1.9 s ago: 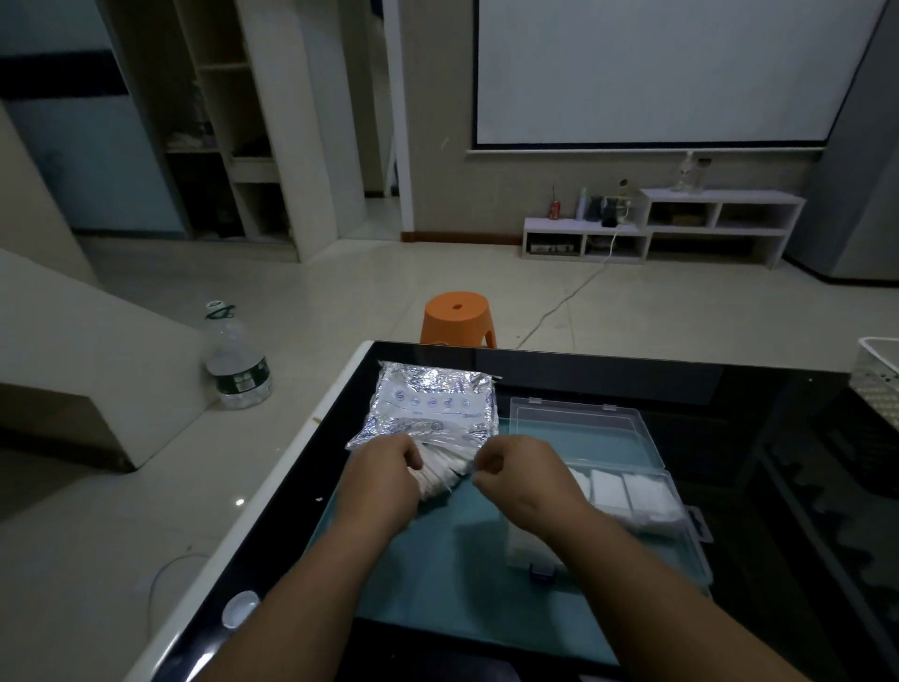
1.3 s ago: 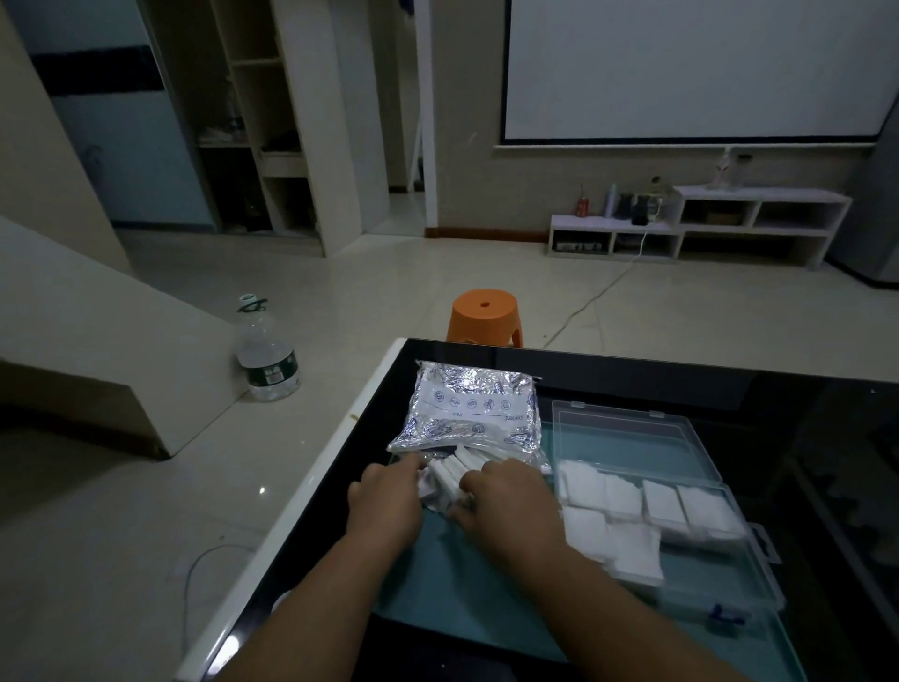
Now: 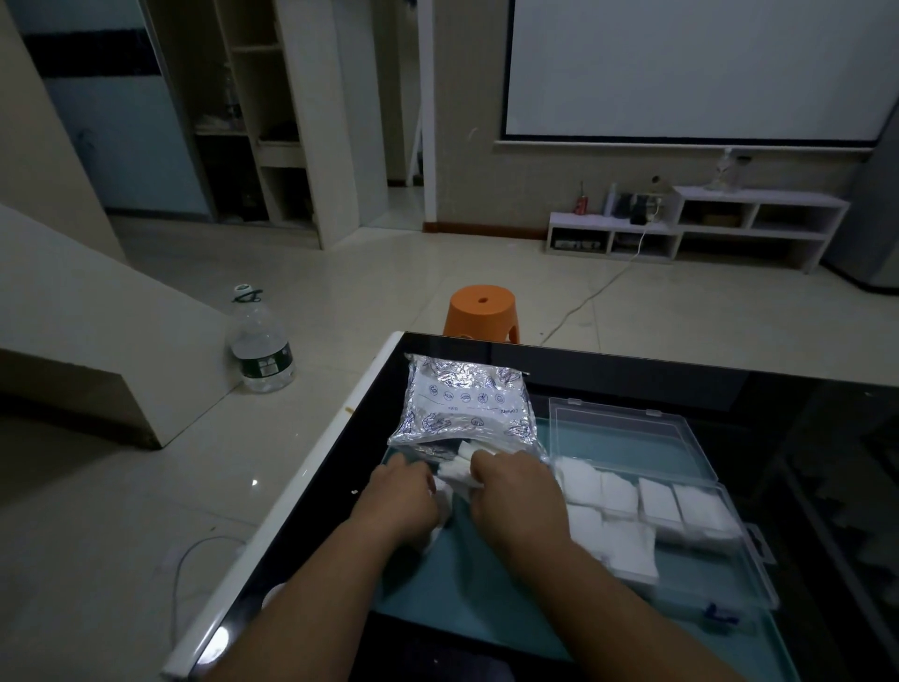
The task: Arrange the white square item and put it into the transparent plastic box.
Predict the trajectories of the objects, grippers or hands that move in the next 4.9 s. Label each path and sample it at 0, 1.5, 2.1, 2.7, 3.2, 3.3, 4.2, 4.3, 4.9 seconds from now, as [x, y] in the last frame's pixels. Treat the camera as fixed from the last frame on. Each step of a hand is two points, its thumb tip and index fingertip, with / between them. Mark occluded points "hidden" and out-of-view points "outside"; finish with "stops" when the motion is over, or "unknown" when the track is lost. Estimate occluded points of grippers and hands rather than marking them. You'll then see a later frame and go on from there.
stack of white cotton pads: [459, 472] [486, 474] [564, 445] [600, 459] [629, 425] [620, 428] [614, 422] [624, 421] [591, 446]
left hand: [441, 492]/[430, 480] [435, 487]/[436, 465] [475, 459]/[491, 444] [534, 482]/[563, 458] [547, 468]/[540, 430] [555, 470]/[545, 436] [553, 481]/[551, 445] [545, 465]/[538, 432] [546, 441]/[539, 420]
right hand: [478, 508]/[488, 494] [504, 485]/[496, 475] [566, 457]/[555, 440] [597, 456]/[586, 455] [623, 426]/[619, 423] [613, 429]/[613, 424] [607, 423]/[600, 419] [619, 420]/[610, 419] [587, 447]/[578, 443]

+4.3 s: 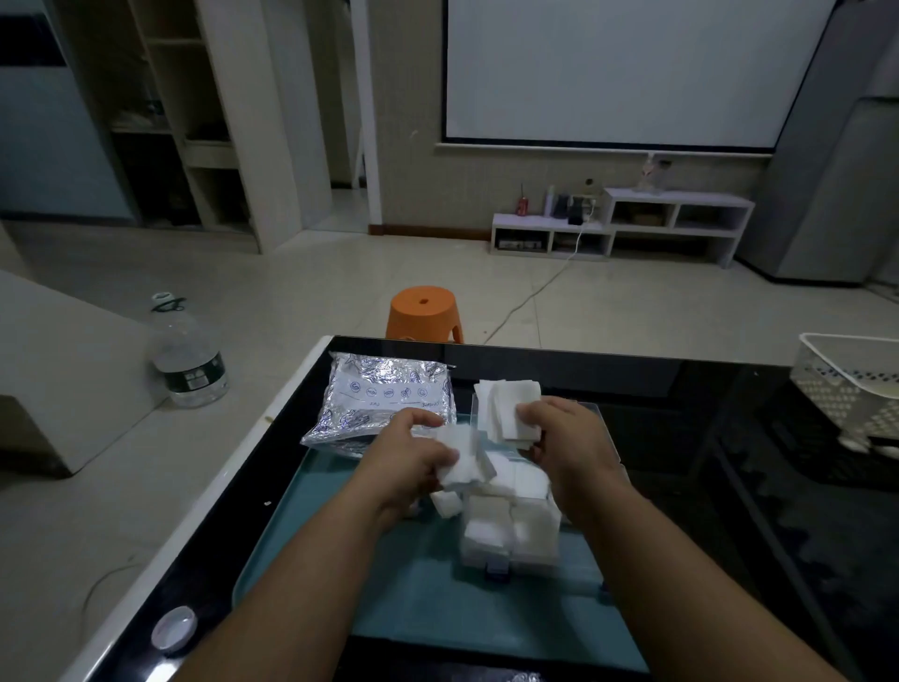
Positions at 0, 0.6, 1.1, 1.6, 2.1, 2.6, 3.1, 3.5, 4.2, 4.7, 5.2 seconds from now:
stack of white cotton pads: [507, 411] [479, 437] [476, 438] [472, 425] [463, 428] [460, 431] [464, 429] [457, 429] [460, 443] [460, 448] [502, 451]
left hand: [454, 459]/[448, 427] [454, 435]/[447, 415] [455, 446]/[455, 422] [460, 425]/[445, 407] [448, 402]/[467, 407] [459, 426]/[457, 397] [460, 428]/[452, 406] [447, 401]/[452, 405] [482, 449]/[474, 405] [474, 443]/[474, 423] [494, 441]/[508, 438]
right hand: [519, 411]/[509, 410] [490, 438]/[480, 435] [481, 433]/[496, 426] [472, 444]/[494, 424] [460, 449]/[483, 424] [483, 422]/[480, 420] [491, 439]/[486, 435] [466, 447]/[493, 423] [439, 491]/[460, 367] [478, 448]/[476, 389] [515, 452]/[530, 445]

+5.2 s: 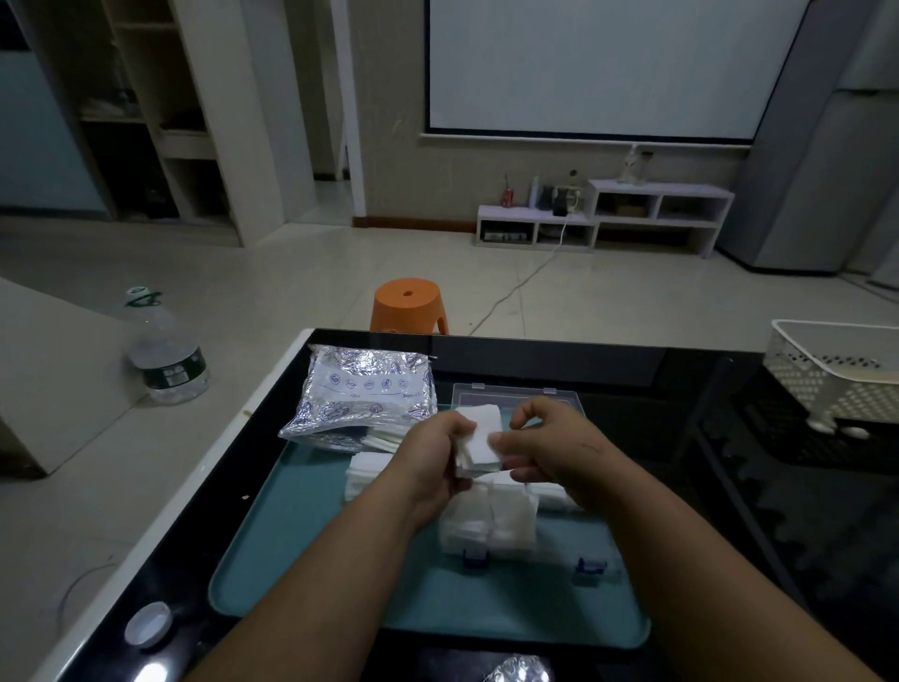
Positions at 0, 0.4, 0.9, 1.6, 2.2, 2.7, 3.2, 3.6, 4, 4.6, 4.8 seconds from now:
stack of white cotton pads: [479, 439] [543, 476] [561, 517] [555, 530] [514, 524] stops
stack of white cotton pads: [367, 475] [367, 475] [367, 475] [367, 475] [367, 475] [396, 470] [390, 476] [394, 473] [394, 447] [437, 428] [459, 431]
single white cotton pad: [426, 485] [426, 485] [426, 485] [426, 485] [421, 478] [416, 473] [404, 475] [415, 459] [431, 433] [460, 417] [468, 433]
left hand: [473, 430]/[487, 427] [534, 468]/[511, 454] [548, 502]/[546, 496] [535, 509]/[545, 507] [470, 452]/[482, 443] [401, 488]/[398, 452] [383, 480]/[374, 477] [383, 476]/[383, 466] [390, 451]/[381, 444] [440, 430]/[444, 418] [453, 426]/[463, 421]
right hand: [493, 440]/[508, 433] [556, 479]/[562, 471] [574, 514]/[563, 507] [572, 523]/[570, 513] [521, 463]/[511, 460] [415, 473]/[423, 456] [437, 473]/[425, 476] [438, 457]/[425, 442] [450, 440]/[447, 437] [475, 424]/[470, 425] [470, 433]/[477, 435]

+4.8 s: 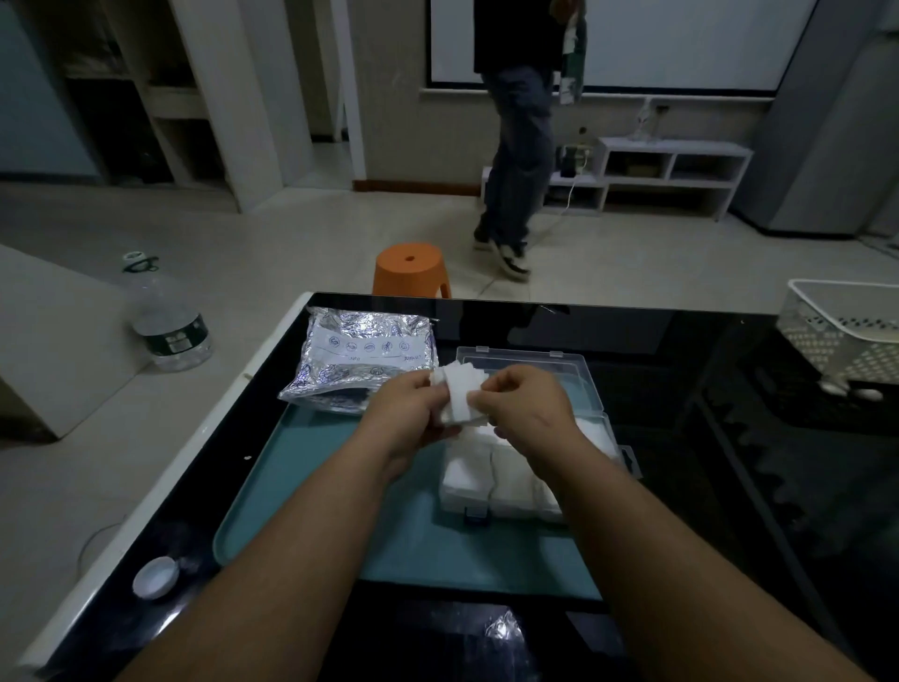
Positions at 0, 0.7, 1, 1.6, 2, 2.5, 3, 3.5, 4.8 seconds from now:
stack of white cotton pads: [459, 392] [517, 401] [567, 426] [599, 475] [599, 483] [599, 487] [599, 497] [597, 496] [614, 480]
left hand: [453, 386]/[463, 381] [504, 400]/[515, 386] [556, 418]/[538, 406] [588, 467]/[586, 463] [574, 471]/[577, 477] [585, 455]/[582, 459] [586, 472]/[591, 459] [581, 475]/[581, 466] [392, 421]/[402, 409]
right hand: [471, 394]/[478, 395] [540, 394]/[546, 391] [596, 423]/[595, 412] [605, 463]/[614, 453] [624, 463]/[621, 456] [624, 466]/[618, 453] [622, 472]/[618, 454] [609, 485]/[615, 453] [459, 416]/[454, 401]

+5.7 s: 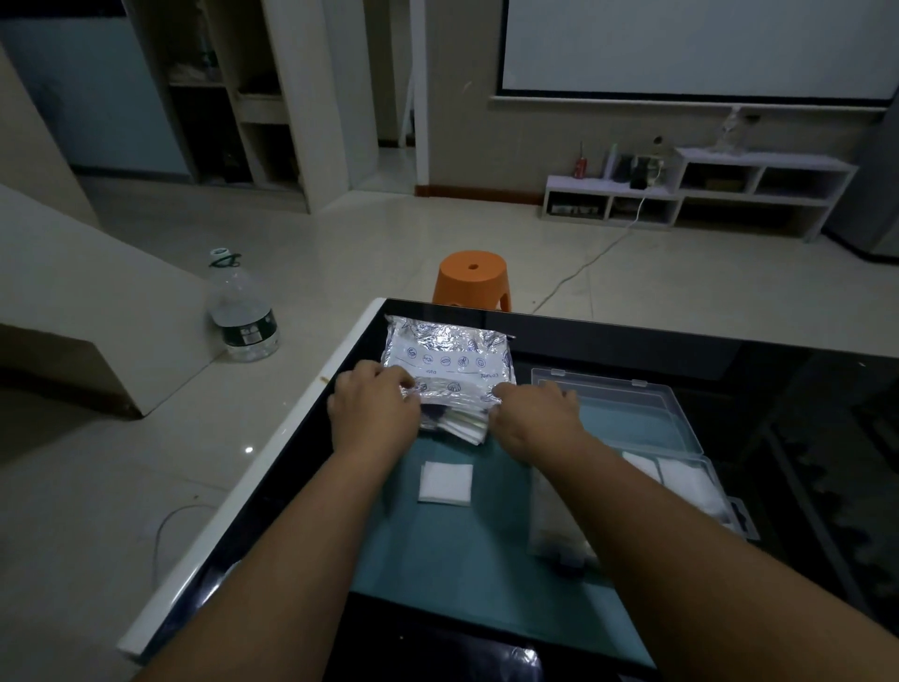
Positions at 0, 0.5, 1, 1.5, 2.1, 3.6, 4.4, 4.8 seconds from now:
silver foil bag: [445, 366] [435, 382] [430, 349] [436, 362] [435, 371] stops
stack of white cotton pads: [464, 425] [464, 425] [464, 425] [464, 425] [464, 425] [541, 429] [577, 418] [583, 418]
small stack of white cotton pads: hidden hidden hidden [436, 447] [441, 447] [611, 414] hidden hidden
left hand: [410, 388]/[407, 376] [379, 396]/[381, 397] [366, 382]/[373, 384] [381, 393]/[381, 380] [432, 468]/[428, 461] [552, 450]/[552, 422] [572, 430]/[587, 415] [566, 431]/[585, 420]
right hand: [500, 413]/[501, 398] [487, 422]/[486, 429] [487, 400]/[485, 397] [506, 387]/[496, 385] [462, 434]/[451, 437] [610, 419]/[609, 408] [596, 419]/[613, 390] [591, 415]/[599, 398]

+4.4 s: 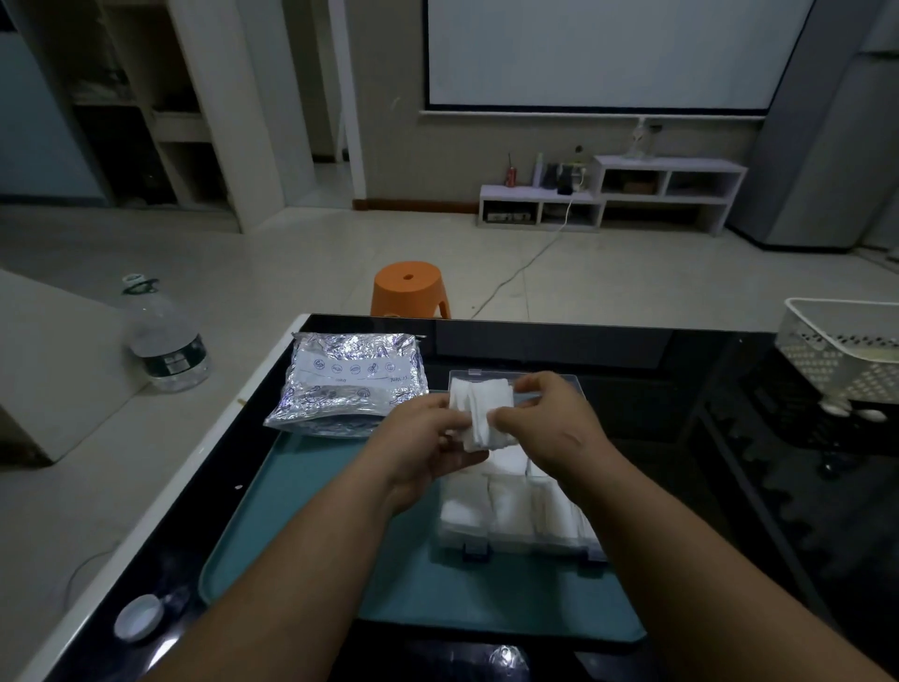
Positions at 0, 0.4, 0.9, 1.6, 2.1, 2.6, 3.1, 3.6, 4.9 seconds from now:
stack of white cotton pads: [480, 412] [486, 411] [491, 405] [489, 404] [477, 400] [508, 431] [566, 501] [568, 506] [575, 517]
small stack of white cotton pads: hidden hidden hidden hidden [524, 384] [577, 442] [608, 503] [605, 510] [602, 523]
left hand: [470, 424]/[484, 408] [467, 425]/[482, 413] [466, 422]/[492, 405] [476, 390]/[482, 400] [475, 407]/[481, 394] [504, 432]/[496, 407] [544, 487]/[551, 457] [526, 488]/[539, 468] [573, 516]/[570, 492]
right hand: [489, 411]/[506, 382] [483, 407]/[492, 390] [491, 401]/[510, 384] [487, 410]/[490, 395] [511, 387]/[519, 374] [572, 455]/[589, 418] [610, 497]/[605, 466] [619, 490]/[612, 466] [596, 521]/[579, 493]

